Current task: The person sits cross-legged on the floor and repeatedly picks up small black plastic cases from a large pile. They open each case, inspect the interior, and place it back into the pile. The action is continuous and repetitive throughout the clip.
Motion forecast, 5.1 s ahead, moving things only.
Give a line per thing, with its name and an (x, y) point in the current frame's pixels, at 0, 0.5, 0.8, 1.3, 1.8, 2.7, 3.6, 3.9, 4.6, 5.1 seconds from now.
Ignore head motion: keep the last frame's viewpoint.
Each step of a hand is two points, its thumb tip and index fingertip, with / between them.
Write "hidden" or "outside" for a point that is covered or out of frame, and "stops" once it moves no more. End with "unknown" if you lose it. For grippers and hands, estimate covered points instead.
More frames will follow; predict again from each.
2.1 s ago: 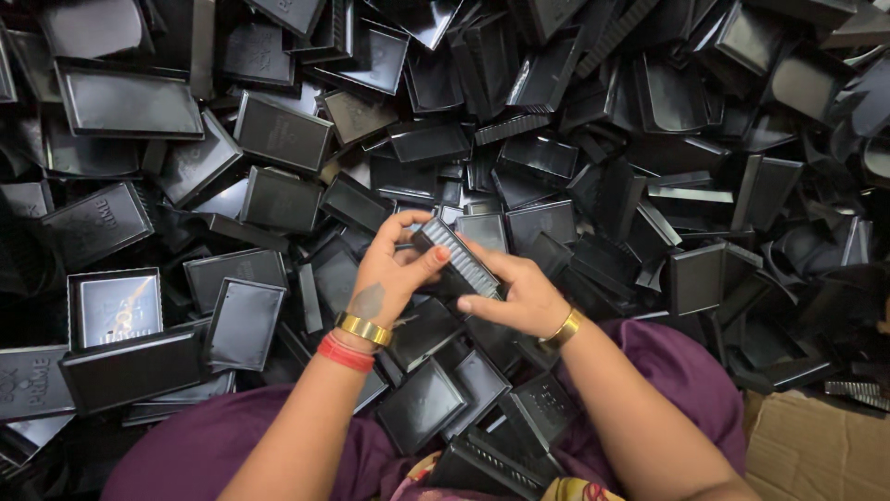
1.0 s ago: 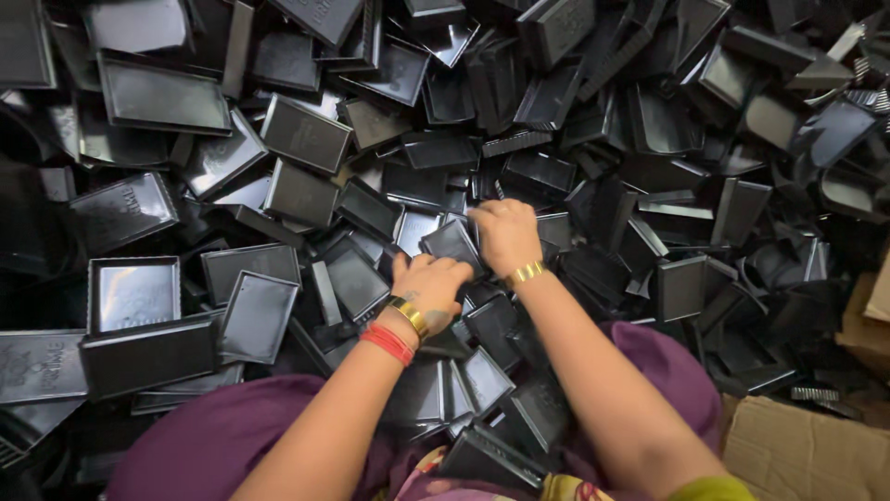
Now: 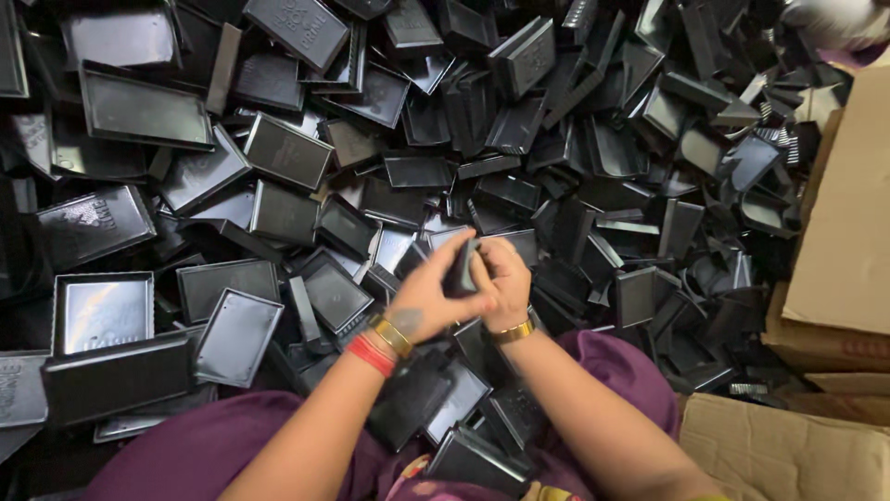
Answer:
black plastic case lid: (460, 269) (419, 260) (445, 272) (432, 272) (440, 272) (445, 296) hidden hidden hidden hidden
black ribbed plastic case: hidden (503, 205) (463, 260) (447, 263) (450, 262) (451, 290) (403, 426) stops
black ribbed plastic case: hidden hidden hidden hidden hidden hidden (389, 253) (406, 256) (354, 246) (445, 267)
left hand: (490, 299)/(459, 224) (417, 229)/(422, 214) (448, 260)/(447, 232) (445, 265)/(410, 231) (445, 250)/(420, 234) (443, 248)/(425, 254) (393, 217)/(385, 210) (383, 219)/(397, 221) (322, 216)/(324, 216) (448, 250)/(425, 223)
right hand: (474, 255)/(475, 248) (516, 231)/(527, 214) (477, 288)/(477, 250) (465, 282)/(457, 250) (490, 272)/(462, 265) (462, 308)/(454, 286) (477, 261)/(474, 258) (508, 246)/(526, 225) (492, 261)/(490, 241) (529, 238)/(537, 226)

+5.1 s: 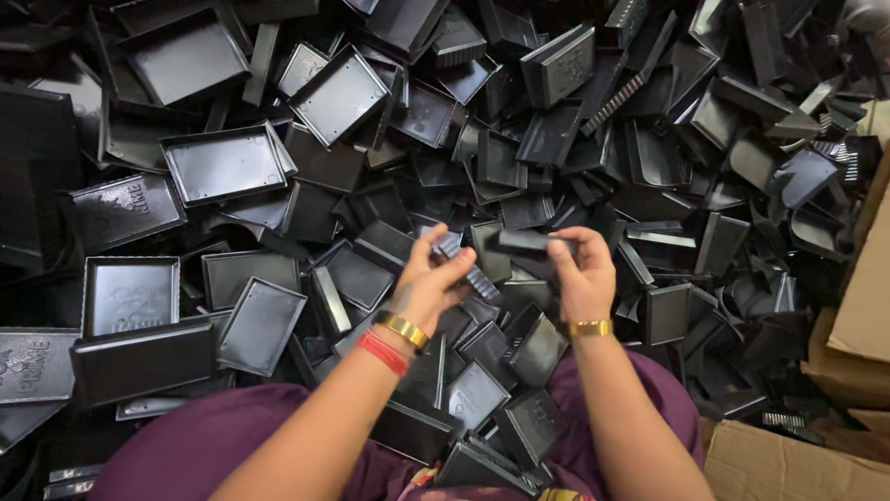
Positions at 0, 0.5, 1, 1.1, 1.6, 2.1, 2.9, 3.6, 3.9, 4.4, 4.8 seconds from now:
black ribbed plastic case: (464, 267) (461, 252) (484, 283) (511, 295) (501, 382) hidden hidden hidden hidden hidden hidden
black plastic case lid: (533, 248) (518, 257) (489, 274) (517, 284) hidden hidden hidden hidden hidden hidden hidden
black ribbed plastic case: hidden hidden hidden hidden hidden (452, 221) (502, 247) (490, 247) (470, 260) (440, 403) (440, 403)
black plastic case lid: hidden hidden hidden hidden hidden (455, 238) (458, 268) (454, 262) (441, 279) hidden hidden
left hand: (468, 250)/(446, 221) (478, 274)/(451, 207) (490, 288)/(462, 251) (521, 324)/(490, 270) (491, 393)/(486, 359) (491, 269)/(444, 192) (460, 265)/(455, 233) (460, 270)/(431, 224) (454, 254)/(424, 218) (361, 220)/(335, 189) (375, 217)/(362, 184)
right hand: (553, 242)/(563, 230) (520, 281)/(510, 242) (540, 300)/(512, 247) (566, 275)/(547, 268) (515, 224)/(520, 209) (474, 275)/(484, 234) (494, 268)/(484, 247) (482, 270)/(474, 242) (450, 302)/(451, 267) (474, 259)/(502, 223) (470, 275)/(469, 227)

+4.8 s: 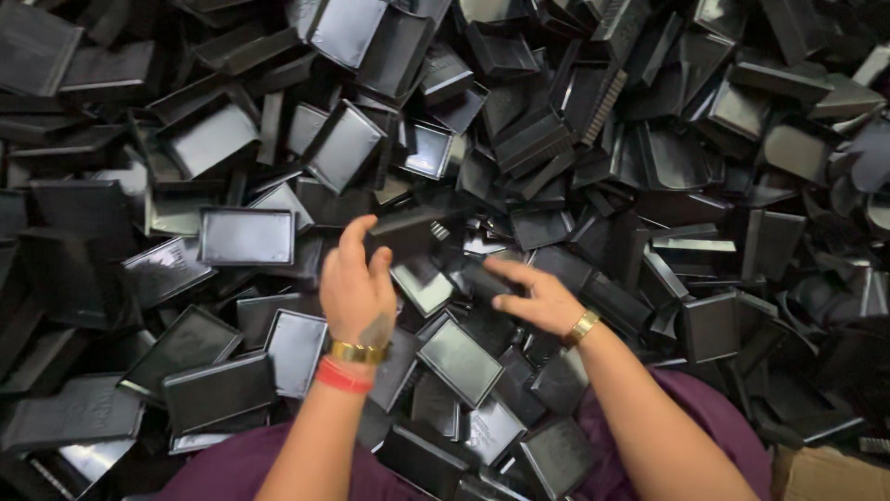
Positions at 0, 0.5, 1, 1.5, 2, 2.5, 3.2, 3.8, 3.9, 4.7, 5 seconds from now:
black ribbed plastic case: (414, 237) (469, 275) (487, 293) (470, 270) (478, 389) (441, 420) stops
black plastic case lid: (487, 283) (492, 290) (494, 261) (479, 279) hidden hidden hidden hidden hidden hidden hidden
black plastic case lid: hidden hidden hidden hidden hidden (491, 312) (491, 268) (491, 265) stops
left hand: (390, 253)/(373, 223) (486, 315)/(451, 250) (469, 310)/(497, 288) (466, 288)/(454, 263) (500, 335)/(492, 324) (462, 302)/(468, 278) (405, 258)/(387, 255) (433, 286)/(396, 270) (430, 285)/(389, 268) (407, 268)/(373, 269) (410, 282)/(375, 276)
right hand: (496, 299)/(491, 250) (518, 282)/(489, 281) (501, 297)/(497, 238) (484, 309)/(484, 259) (534, 269)/(500, 296) (478, 334)/(474, 276) (515, 264)/(482, 267) (514, 265)/(482, 267) (516, 264)/(485, 267) (523, 258)/(478, 264) (527, 253)/(485, 258)

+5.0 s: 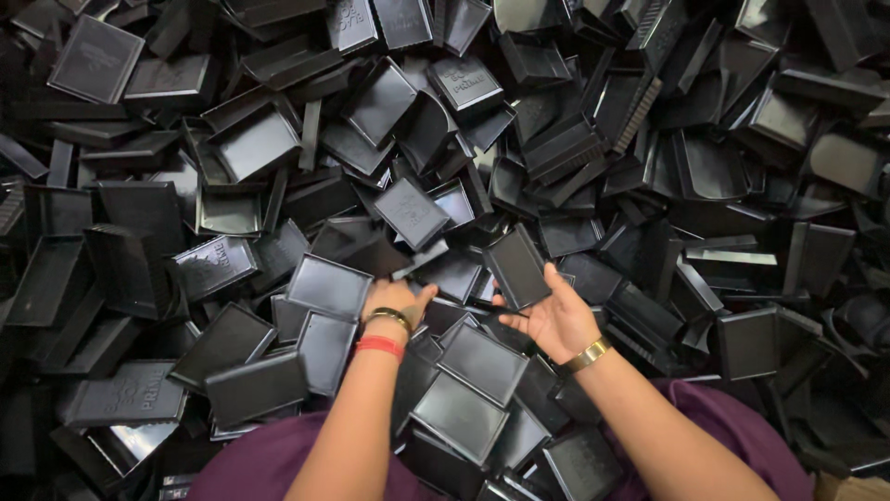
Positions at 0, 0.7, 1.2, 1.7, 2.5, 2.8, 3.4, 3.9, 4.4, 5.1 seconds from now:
black plastic case lid: (517, 269) (516, 267) (521, 263) (478, 297) (550, 251) (533, 258) (512, 260) (494, 295) (495, 305) hidden
black ribbed plastic case: hidden hidden hidden hidden hidden hidden (435, 258) (462, 286) (493, 310) (513, 381)
left hand: (434, 287)/(400, 281) (403, 275)/(390, 279) (373, 250)/(371, 239) (351, 248)/(357, 248) (362, 248)/(338, 230) (442, 213)/(422, 186) (421, 283)/(410, 257) (479, 304)/(458, 258) (479, 299)/(465, 271) (493, 301)/(486, 271)
right hand: (553, 264)/(510, 267) (550, 263)/(508, 268) (555, 257)/(511, 262) (497, 306)/(482, 271) (543, 273)/(558, 238) (527, 279)/(540, 245) (535, 270)/(520, 246) (514, 312)/(498, 283) (503, 337)/(495, 291) (535, 303)/(530, 265)

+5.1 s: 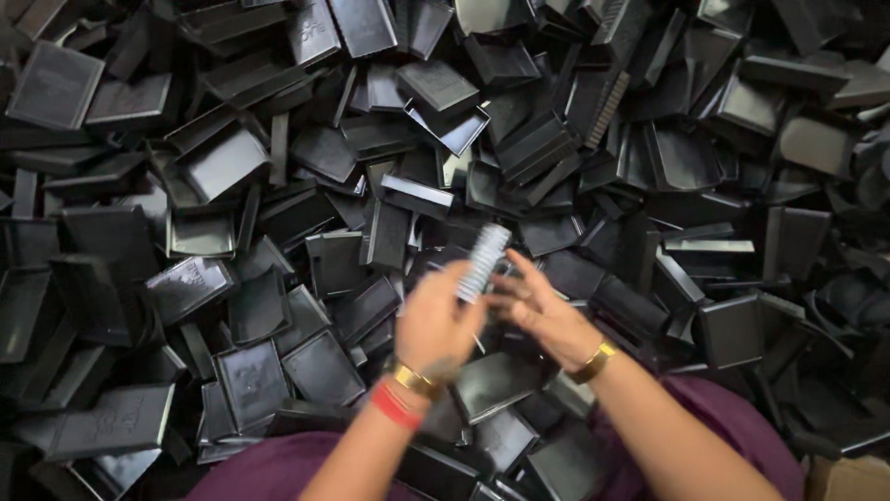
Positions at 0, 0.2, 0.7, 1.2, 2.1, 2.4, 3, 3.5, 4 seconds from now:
black ribbed plastic case: (483, 263) (484, 291) (473, 266) (463, 300) hidden hidden hidden hidden hidden
black plastic case lid: hidden (532, 272) (539, 250) (471, 298) hidden hidden hidden hidden hidden
black ribbed plastic case: hidden hidden hidden hidden hidden hidden (393, 231) (500, 283) (514, 278)
black plastic case lid: hidden hidden hidden hidden hidden hidden (504, 275) (504, 283) (523, 261)
left hand: (476, 304)/(467, 273) (480, 301)/(480, 286) (466, 295)/(464, 256) (439, 289)/(426, 274) (453, 272)/(427, 242) (468, 281)/(472, 275) (412, 258)/(370, 221) (508, 325)/(451, 243) (516, 304)/(477, 263)
right hand: (518, 302)/(512, 264) (535, 282)/(509, 271) (563, 241)/(529, 243) (475, 338)/(466, 284) (510, 338)/(486, 331) (504, 310)/(509, 249) (523, 284)/(504, 260) (517, 301)/(502, 264) (537, 289)/(546, 251)

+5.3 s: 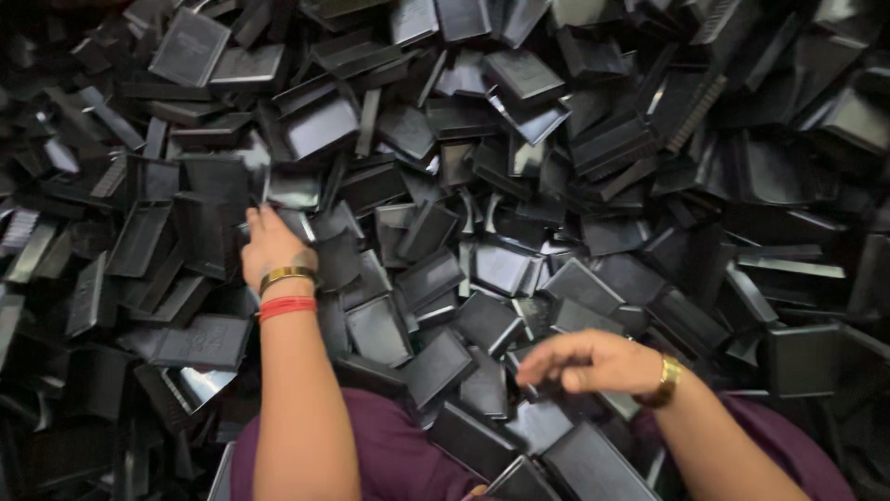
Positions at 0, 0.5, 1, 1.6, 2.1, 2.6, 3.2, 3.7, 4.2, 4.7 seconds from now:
black ribbed plastic case: hidden (437, 234) (554, 298) (551, 303) (551, 307) (469, 429) stops
black plastic case lid: hidden hidden hidden hidden hidden (472, 250) (674, 242) (549, 276) (541, 304) (547, 392)
black ribbed plastic case: hidden hidden hidden hidden hidden (606, 150) (602, 153) (524, 289) (530, 296) (545, 400)
left hand: (293, 241)/(262, 203) (458, 257)/(421, 224) (550, 321)/(572, 295) (564, 336)/(526, 247) (538, 285)/(522, 281) (471, 270)/(455, 259) (608, 198)/(618, 177) (521, 319)/(488, 252) (531, 328)/(498, 245) (527, 379)/(532, 362)
right hand: (561, 385)/(523, 370) (568, 298)/(553, 293) (562, 335)/(555, 290) (568, 316)/(559, 271) (588, 314)/(565, 287) (568, 280)/(566, 257) (686, 248)/(664, 239) (560, 297)/(543, 267) (560, 314)/(543, 280) (583, 364)/(589, 353)

